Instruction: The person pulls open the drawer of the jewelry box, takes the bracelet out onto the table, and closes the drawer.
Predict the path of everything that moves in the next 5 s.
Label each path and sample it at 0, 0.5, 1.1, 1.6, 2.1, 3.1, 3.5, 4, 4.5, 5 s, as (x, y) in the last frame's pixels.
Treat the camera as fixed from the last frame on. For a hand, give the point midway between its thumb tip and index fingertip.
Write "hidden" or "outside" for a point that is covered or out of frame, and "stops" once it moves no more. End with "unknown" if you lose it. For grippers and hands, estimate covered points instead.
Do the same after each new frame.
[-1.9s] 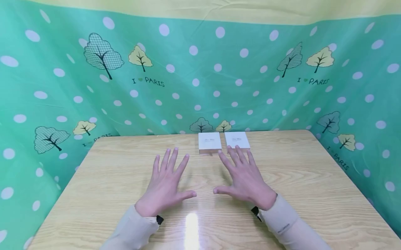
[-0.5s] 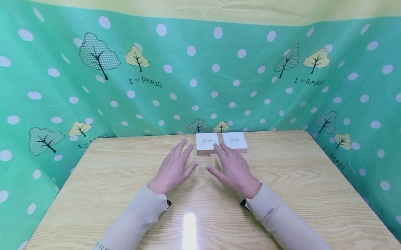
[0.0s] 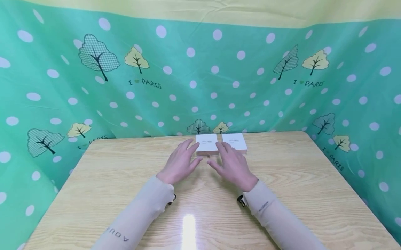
left hand: (198, 151) (199, 145) stops

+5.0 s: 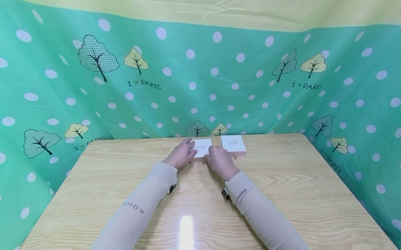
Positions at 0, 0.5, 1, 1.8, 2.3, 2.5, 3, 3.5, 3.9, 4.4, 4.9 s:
white jewelry box with sliding drawer: (202, 149) (201, 150) (200, 152) (198, 153) (197, 154) (196, 154) (196, 155) (195, 155) (194, 155) (193, 157) (192, 158)
left hand: (194, 147) (193, 148) (191, 149) (188, 151) (187, 152) unknown
right hand: (205, 157) (204, 157) (203, 159) (202, 161) (201, 161) (201, 161) (200, 162) (200, 161) (199, 161) stops

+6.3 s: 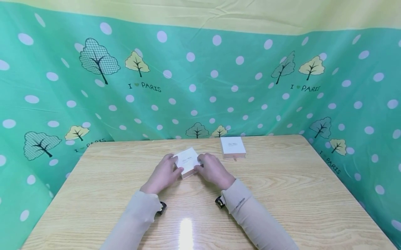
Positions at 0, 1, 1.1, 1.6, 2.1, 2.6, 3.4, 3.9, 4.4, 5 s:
left hand: (178, 164) (174, 165) (174, 165) (174, 165) (173, 166) (173, 167) (175, 170) (173, 170) stops
right hand: (194, 167) (192, 167) (191, 167) (190, 167) (189, 168) (188, 169) stops

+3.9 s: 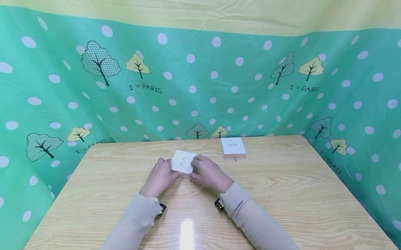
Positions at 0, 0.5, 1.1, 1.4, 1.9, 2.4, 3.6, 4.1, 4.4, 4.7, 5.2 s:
right hand: (188, 173) (188, 172) (188, 171) (188, 171) (188, 169) (193, 165) (194, 166) stops

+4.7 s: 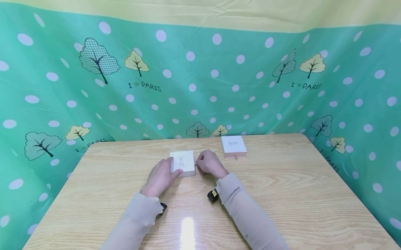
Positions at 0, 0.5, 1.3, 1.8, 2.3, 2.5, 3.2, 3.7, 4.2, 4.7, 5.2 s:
right hand: (195, 165) (197, 165) (200, 165) (202, 165) (202, 164) (202, 164) (203, 164) (205, 163) stops

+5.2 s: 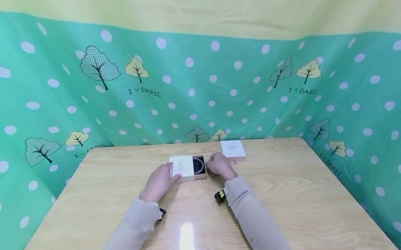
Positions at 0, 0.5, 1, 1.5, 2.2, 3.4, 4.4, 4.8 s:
right hand: (206, 168) (208, 167) (208, 167) (209, 167) (210, 166) (211, 166) (196, 161) (193, 164)

